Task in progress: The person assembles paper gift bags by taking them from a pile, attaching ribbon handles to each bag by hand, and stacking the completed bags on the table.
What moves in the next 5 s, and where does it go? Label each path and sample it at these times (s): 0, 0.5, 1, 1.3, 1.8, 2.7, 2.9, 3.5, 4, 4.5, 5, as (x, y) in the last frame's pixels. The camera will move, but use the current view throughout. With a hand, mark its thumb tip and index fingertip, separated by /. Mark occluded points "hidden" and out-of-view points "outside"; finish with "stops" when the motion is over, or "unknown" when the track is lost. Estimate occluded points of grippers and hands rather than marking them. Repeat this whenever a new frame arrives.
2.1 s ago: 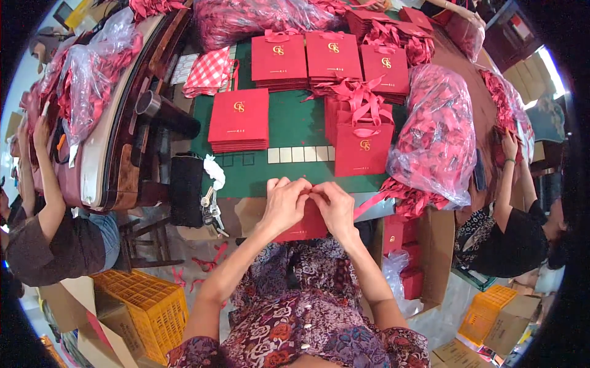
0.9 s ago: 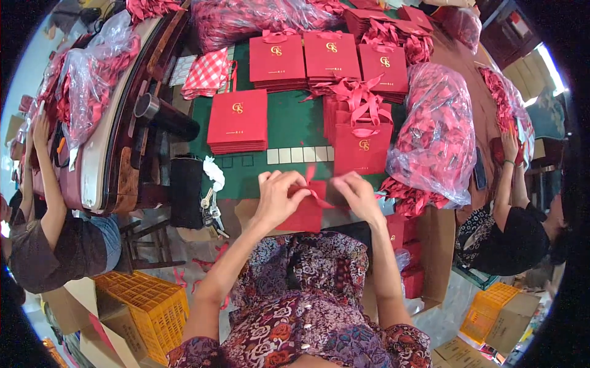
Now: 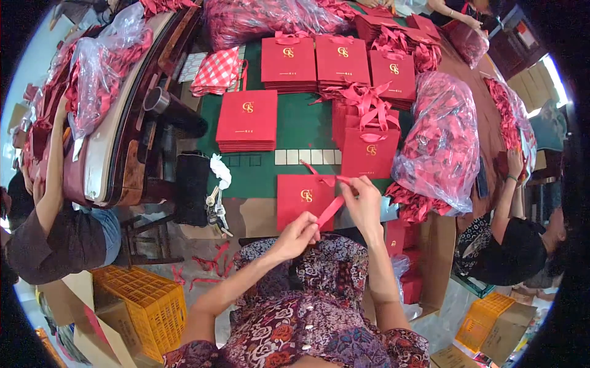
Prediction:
red paper gift bag with gold logo: (305, 202) (305, 202) (305, 206) (304, 207) (317, 203) (312, 218) (312, 219) (309, 219) (303, 219) (304, 219) (308, 208)
red satin ribbon handle: (331, 210) (324, 188) (331, 186) (331, 187) (329, 184) (317, 217) (313, 213) (302, 213) (304, 220) (304, 221) (317, 186)
left hand: (315, 224)/(317, 224) (301, 205)/(297, 200) (291, 191)/(291, 176) (292, 191)/(293, 182) (295, 190)/(295, 186) (307, 201)/(302, 198) (302, 200)/(297, 194) (300, 178)/(293, 178) (306, 180)/(305, 181) (307, 182)/(307, 183) (293, 222)/(293, 191)
right hand: (343, 186)/(346, 178) (304, 215)/(305, 204) (302, 191)/(306, 188) (301, 191)/(306, 189) (302, 192)/(308, 192) (307, 185)/(309, 187) (315, 170)/(318, 171) (311, 180)/(314, 173) (312, 179)/(310, 177) (313, 180)/(310, 178) (338, 163)/(337, 163)

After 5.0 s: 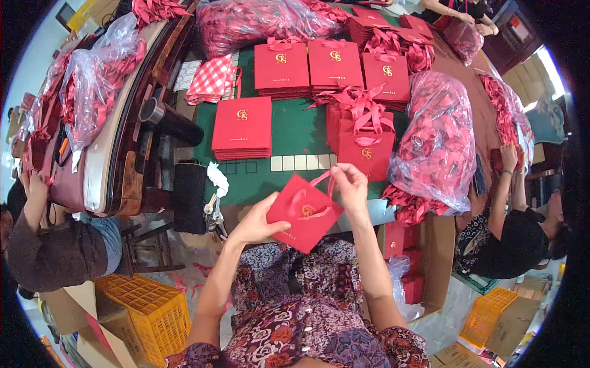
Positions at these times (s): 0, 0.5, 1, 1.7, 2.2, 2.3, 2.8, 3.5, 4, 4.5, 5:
red paper gift bag with gold logo: (305, 213) (281, 208) (288, 204) (300, 214) (308, 222) (310, 223) (308, 224) (317, 222) (317, 224) (308, 227) (306, 218)
red satin ribbon handle: (313, 191) (296, 183) (297, 167) (306, 173) (308, 172) (308, 172) (312, 176) (309, 182) (310, 185) (308, 187) (303, 184)
red satin ribbon handle: hidden hidden hidden (371, 203) (352, 212) (355, 212) (363, 206) (363, 203) (367, 202) (338, 234) (329, 234)
left hand: (291, 227)/(290, 196) (269, 220)/(261, 198) (280, 233)/(289, 208) (299, 211)/(291, 184) (308, 212)/(306, 188) (309, 214)/(308, 192) (308, 208)/(309, 197) (314, 211)/(318, 201) (315, 209)/(317, 201) (314, 214)/(310, 210) (310, 213)/(308, 211)
right hand: (334, 167)/(333, 167) (332, 175)/(337, 165) (374, 204)/(371, 195) (338, 216)/(336, 207) (320, 214)/(322, 211) (326, 212)/(327, 207) (325, 209)/(326, 204) (325, 206)/(329, 205) (323, 208)/(326, 205) (317, 205)/(316, 203) (311, 202)/(309, 202)

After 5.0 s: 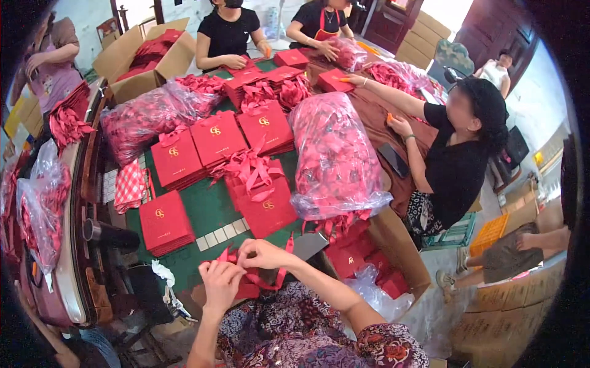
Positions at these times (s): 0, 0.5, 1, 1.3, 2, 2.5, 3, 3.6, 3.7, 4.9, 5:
red paper gift bag with gold logo: (242, 280) (231, 276) (225, 269) (225, 269) (225, 269) (232, 269) (235, 272) (244, 271) (244, 271) (244, 281) (249, 282)
red satin ribbon handle: (228, 253) (221, 247) (215, 242) (215, 242) (215, 242) (216, 240) (223, 242) (224, 244) (224, 244) (228, 244) (230, 244)
red satin ribbon handle: (272, 283) (244, 266) (249, 257) (247, 264) (228, 266) (230, 256) (229, 253) (232, 258) (232, 257) (252, 280) (255, 279)
left hand: (244, 274)/(242, 273) (228, 261)/(221, 262) (249, 265)/(242, 258) (265, 275)/(267, 269) (242, 275)/(254, 272) (213, 265)/(204, 253) (221, 264)/(217, 257) (224, 267)/(224, 263) (225, 268)/(225, 264) (234, 274)/(233, 269) (237, 274)/(234, 269)
right hand: (243, 264)/(242, 265) (254, 272)/(254, 268) (255, 260)/(254, 256) (236, 254)/(235, 246) (252, 278)/(250, 273) (239, 268)/(238, 262) (230, 261)/(233, 257) (232, 266)/(237, 262) (232, 266)/(237, 262) (235, 260)/(234, 261) (235, 245)/(235, 246)

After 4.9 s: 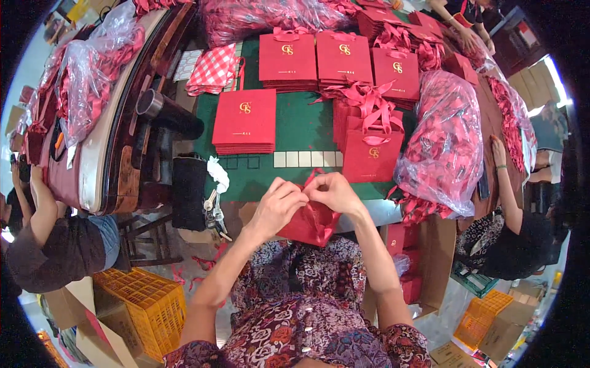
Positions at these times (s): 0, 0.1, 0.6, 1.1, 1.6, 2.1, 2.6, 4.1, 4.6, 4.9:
red paper gift bag with gold logo: (310, 219) (313, 222) (308, 226) (313, 222) (315, 219) (325, 228) (355, 143) (372, 163) stops
red paper gift bag with gold logo: (244, 116) (244, 116) (244, 116) (244, 116) (244, 116) (244, 116) (244, 116) (256, 141) (311, 214) (315, 215)
red satin ribbon handle: (317, 222) (320, 221) (313, 213) (317, 221) (320, 205) (341, 194) (359, 109) (377, 144) stops
left hand: (303, 207)/(305, 202) (305, 208)/(305, 202) (303, 184)/(295, 179) (312, 188)/(307, 188) (313, 194)/(304, 177) (318, 239)/(308, 210) (351, 158)/(332, 129) (259, 173)/(273, 149) (310, 239)/(327, 222) (318, 216)/(317, 191)
right hand: (308, 192)/(306, 191) (316, 176)/(313, 177) (325, 188)/(334, 190) (323, 185)/(324, 180) (332, 180)/(330, 179) (358, 151)/(356, 150) (384, 175)/(384, 169) (363, 217)/(364, 214) (390, 200)/(390, 191) (384, 203)/(386, 201)

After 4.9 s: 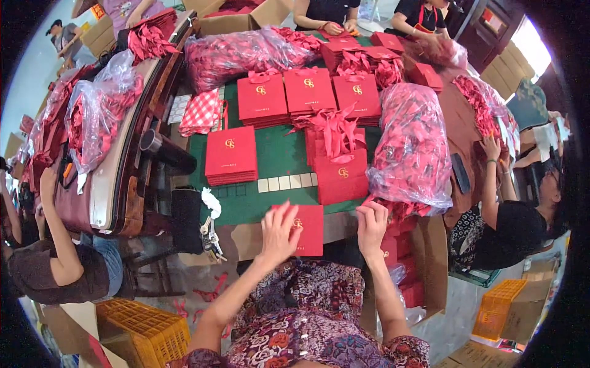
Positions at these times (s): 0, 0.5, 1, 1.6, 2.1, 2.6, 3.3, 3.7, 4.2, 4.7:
red paper gift bag with gold logo: (298, 230) (299, 231) (300, 233) (301, 234) (303, 232) (299, 237) (285, 236) (293, 235) (289, 229) (282, 226)
red satin ribbon handle: (369, 201) (348, 219) (347, 206) (347, 205) (346, 205) (345, 206) (317, 246) (311, 222) (300, 208) (285, 214)
left hand: (302, 232)/(298, 209) (306, 228)/(299, 207) (301, 224)/(301, 214) (297, 224)/(299, 215) (300, 226)/(300, 217) (301, 224)/(301, 217) (303, 235)/(306, 232) (302, 229)/(299, 226) (293, 216)/(290, 205) (282, 227)/(287, 223)
right hand: (360, 212)/(361, 209) (308, 254)/(309, 245) (309, 219)/(320, 220) (309, 217)/(318, 220) (308, 217)/(316, 219) (309, 219)/(313, 215) (310, 228)/(308, 226) (320, 204)/(319, 200) (312, 219)/(314, 220) (302, 213)/(304, 207)

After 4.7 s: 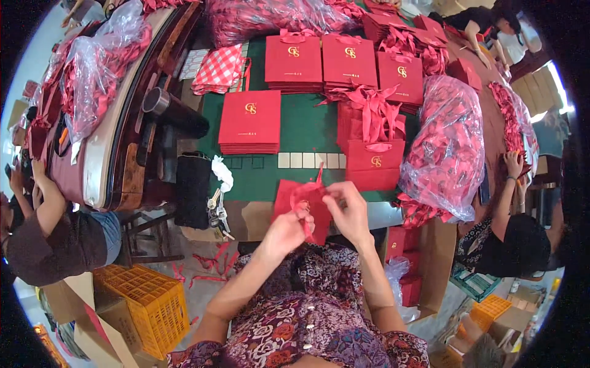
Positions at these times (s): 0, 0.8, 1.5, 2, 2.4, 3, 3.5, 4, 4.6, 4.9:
red paper gift bag with gold logo: (301, 212) (301, 213) (301, 216) (301, 219) (304, 225) (302, 226) (304, 226) (305, 203) (286, 214) (261, 195)
red satin ribbon handle: (305, 196) (319, 185) (303, 204) (301, 210) (293, 230) (304, 213) (310, 210) (312, 197) (324, 181) (281, 164)
left hand: (299, 209)/(305, 206) (287, 196)/(285, 186) (289, 196)/(290, 192) (291, 198)/(288, 195) (298, 208)/(295, 203) (293, 198)/(289, 192) (304, 186)/(300, 186) (289, 195)/(282, 172) (269, 223)/(263, 200) (259, 210)/(257, 201)
right hand: (325, 200)/(328, 193) (304, 206)/(310, 203) (297, 200)/(302, 202) (296, 200)/(302, 197) (304, 198)/(305, 196) (319, 179)/(321, 179) (313, 182)/(317, 182) (332, 173)/(331, 179) (358, 182)/(361, 177) (392, 212)/(396, 205)

